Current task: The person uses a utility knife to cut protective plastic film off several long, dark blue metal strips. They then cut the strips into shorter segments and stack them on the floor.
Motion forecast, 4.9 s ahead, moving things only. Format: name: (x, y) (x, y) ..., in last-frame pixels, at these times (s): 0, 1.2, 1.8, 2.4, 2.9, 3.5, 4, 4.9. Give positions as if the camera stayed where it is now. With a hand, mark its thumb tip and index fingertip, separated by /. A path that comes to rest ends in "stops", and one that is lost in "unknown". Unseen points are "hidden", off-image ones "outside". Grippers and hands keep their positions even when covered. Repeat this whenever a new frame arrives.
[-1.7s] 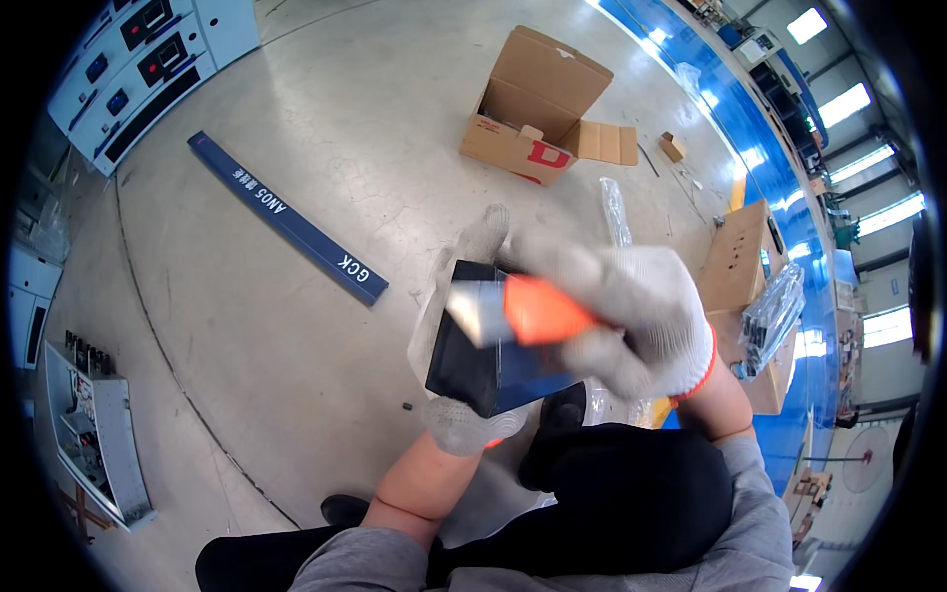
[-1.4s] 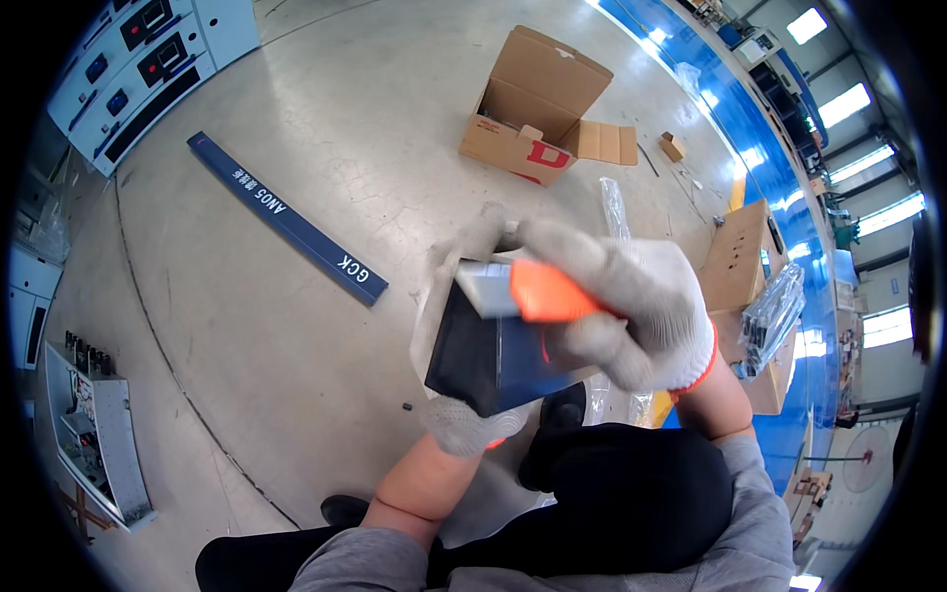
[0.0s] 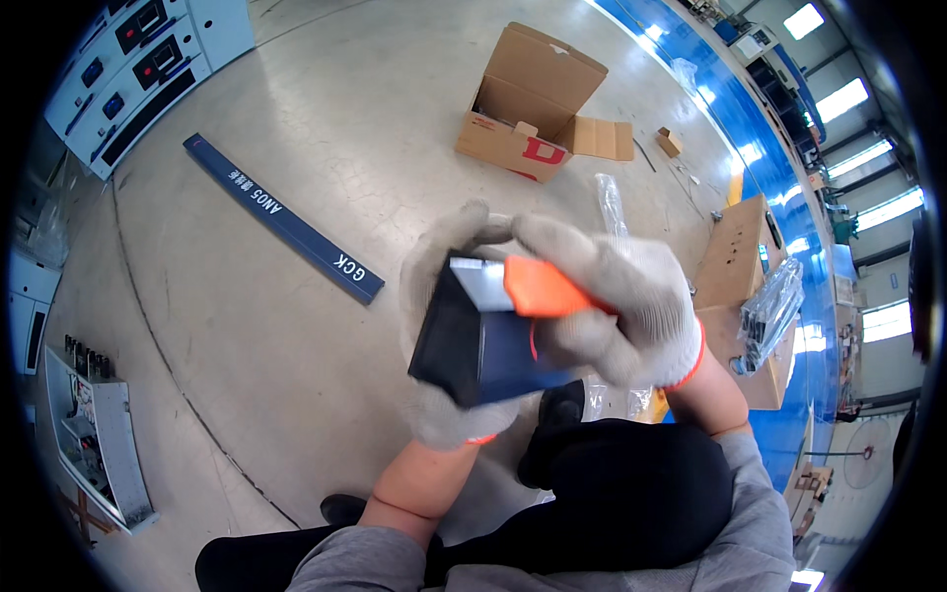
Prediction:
orange utility knife: (553, 290) (545, 283) (579, 298) (608, 258) (548, 260) (570, 303) (571, 301) (593, 246)
dark blue metal strip marked AN02: (515, 352) (521, 332) (517, 332) (480, 292) (443, 337) (414, 400) (432, 371) (534, 284)
left hand: (554, 307)/(480, 209) (497, 331)/(485, 230) (462, 347)/(482, 247) (343, 213)/(345, 200) (244, 313)/(256, 308) (236, 392)/(223, 401) (498, 364)/(496, 331) (547, 294)/(534, 269)
right hand: (551, 322)/(526, 227) (541, 336)/(526, 242) (570, 332)/(540, 256) (637, 249)/(564, 263) (542, 248)/(534, 265) (557, 305)/(568, 318) (555, 295)/(559, 307) (600, 237)/(571, 272)

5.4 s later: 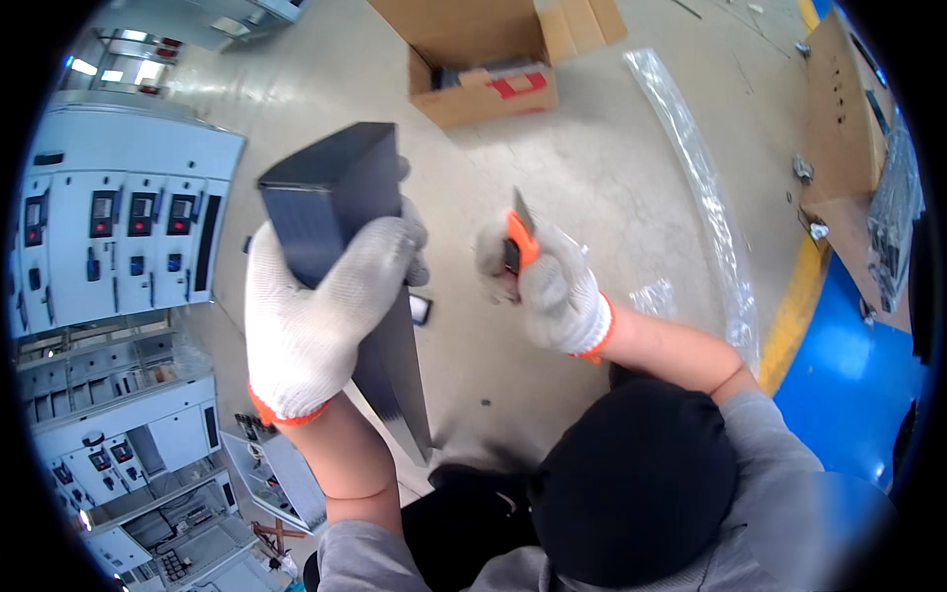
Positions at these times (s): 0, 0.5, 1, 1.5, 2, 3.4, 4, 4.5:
orange utility knife: (519, 243) (609, 188) (585, 267) (404, 298) (426, 201) (443, 331) (432, 320) (453, 328)
dark blue metal strip marked AN02: (377, 329) (281, 368) (496, 316) (451, 356) (458, 364) (486, 374) (476, 373) (468, 383)
right hand: (530, 279)/(489, 267) (578, 229)/(563, 189) (574, 323)/(560, 280) (407, 343)/(391, 258) (437, 225)/(427, 169) (458, 353)/(412, 303) (424, 356)/(421, 292) (489, 338)/(428, 302)

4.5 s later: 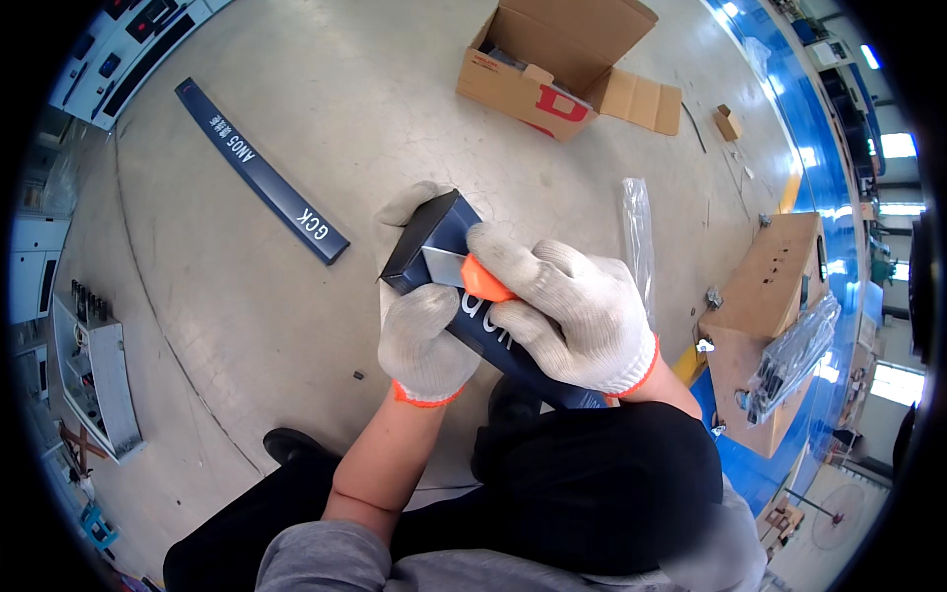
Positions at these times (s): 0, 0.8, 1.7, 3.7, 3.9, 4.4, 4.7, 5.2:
orange utility knife: (488, 280) (583, 173) (526, 285) (568, 238) (541, 215) (656, 198) (550, 241) (588, 223)
dark blue metal strip marked AN02: (506, 348) (545, 355) (531, 335) (547, 330) (555, 327) (584, 339) (547, 318) (548, 331)
left hand: (436, 298)/(433, 187) (451, 320)/(472, 202) (404, 246)/(463, 208) (404, 224)/(459, 248) (398, 225)/(463, 243) (561, 305)/(552, 207) (508, 244)/(467, 198) (516, 263)/(478, 216)
right hand: (516, 307)/(484, 239) (595, 213)/(582, 157) (528, 322)/(514, 247) (578, 253)/(554, 200) (564, 247)/(547, 196) (649, 214)/(629, 175) (553, 259)/(551, 214) (578, 245)/(569, 197)

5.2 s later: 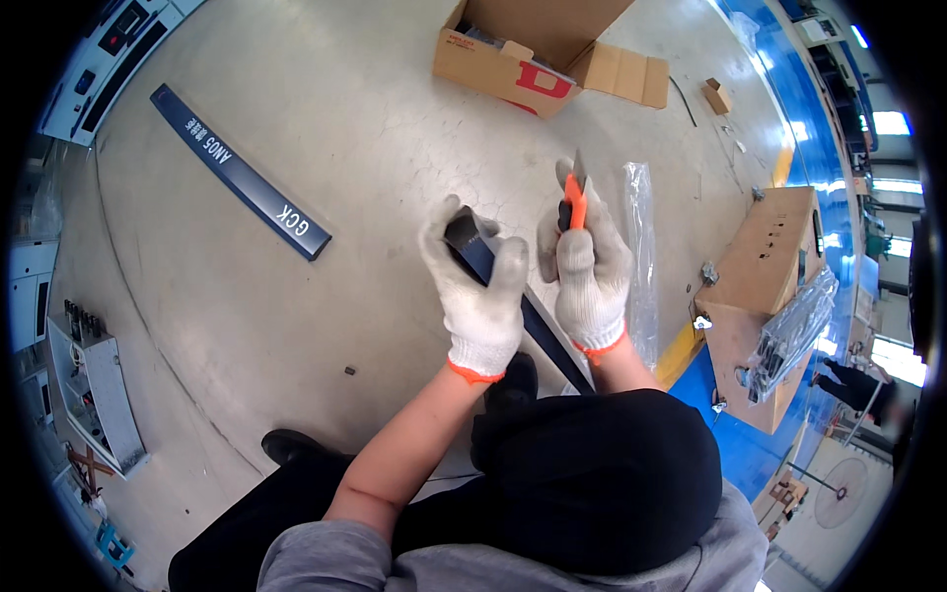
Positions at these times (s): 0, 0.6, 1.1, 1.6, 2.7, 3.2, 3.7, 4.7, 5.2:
orange utility knife: (573, 204) (551, 257) (558, 157) (558, 242) (555, 217) (597, 170) (526, 168) (507, 201) (497, 209)
dark blue metal strip marked AN02: (536, 320) (550, 339) (559, 345) (565, 348) (558, 344) (561, 348) (544, 339) (446, 323) (446, 340)
left hand: (498, 250)/(456, 202) (543, 260)/(443, 174) (550, 265)/(445, 172) (568, 274)/(455, 170) (549, 260)/(427, 176) (556, 262)/(449, 173) (536, 252)/(431, 176) (370, 236)/(376, 239) (349, 275)/(347, 285)
right hand: (563, 228)/(552, 177) (560, 284)/(542, 222) (581, 194)/(561, 137) (575, 268)/(551, 199) (585, 226)/(567, 172) (545, 210)/(530, 175) (513, 187)/(507, 175) (504, 174)/(500, 205) (494, 205)/(488, 206)

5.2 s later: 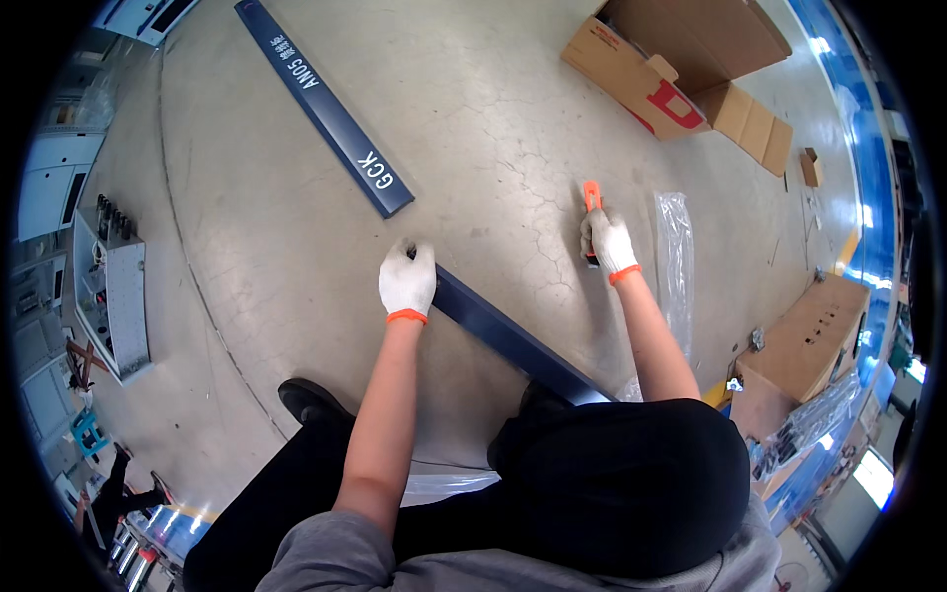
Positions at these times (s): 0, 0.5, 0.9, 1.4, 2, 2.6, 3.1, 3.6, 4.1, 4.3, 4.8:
orange utility knife: (592, 216) (624, 231) (634, 241) (632, 229) (626, 238) (642, 238) (647, 247) (667, 317) (623, 323) (620, 318) (635, 282)
dark blue metal strip marked AN02: (506, 336) (500, 328) (602, 356) stops
dark blue metal strip marked AN05: (321, 105) (321, 105) (321, 105) (321, 105) (305, 99) (319, 150) (400, 285) (430, 331) (531, 333) stops
left hand: (424, 242)/(417, 251) (398, 235)/(387, 247) (483, 245)/(484, 228) outside/(569, 583) (376, 175)/(391, 158) (432, 218)/(454, 168) (523, 291)/(535, 225) (559, 353)/(587, 280) (555, 381)/(584, 297) stops
right hand: (591, 212)/(583, 210) (619, 238)/(623, 223) (631, 250)/(631, 238) (627, 252)/(627, 222) (632, 241)/(631, 246) (627, 244)/(635, 218) (637, 263)/(604, 249) (683, 347)/(626, 312) (618, 331)/(607, 321) (614, 325)/(614, 320) (636, 300)/(607, 300)

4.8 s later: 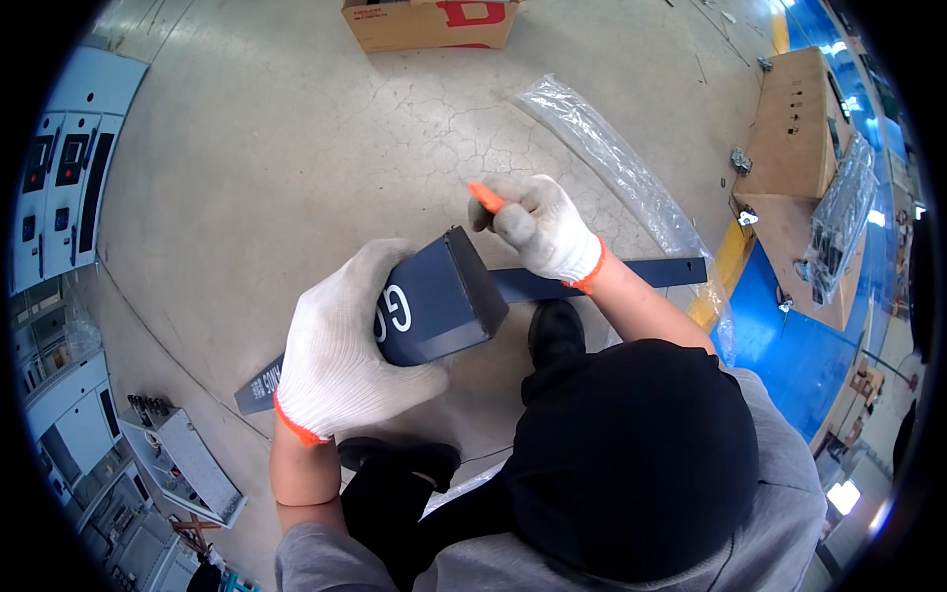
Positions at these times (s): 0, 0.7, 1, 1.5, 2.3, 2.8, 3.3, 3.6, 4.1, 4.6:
orange utility knife: (490, 200) (529, 227) (564, 248) (562, 245) (569, 275) (574, 244) (563, 280) (567, 281) (556, 239) (524, 236)
dark blue metal strip marked AN05: (385, 318) (462, 275) (464, 278) (474, 282) (415, 355) (414, 363) (414, 365) (413, 366) (414, 361) (412, 358)
left hand: (438, 348)/(416, 256) (488, 288)/(457, 274) (492, 290)/(454, 279) (496, 294)/(466, 281) (505, 328)/(495, 305) (508, 342)/(501, 319) (509, 339)/(501, 305) (509, 339)/(499, 306) (511, 332)/(497, 300) (516, 326)/(491, 306)
right hand: (487, 219)/(487, 232) (520, 251)/(511, 235) (557, 273)/(553, 236) (557, 259)/(562, 211) (574, 297)/(559, 252) (560, 270)/(563, 240) (566, 301)/(559, 275) (571, 303)/(570, 275) (535, 271)/(532, 264) (503, 272)/(514, 281)

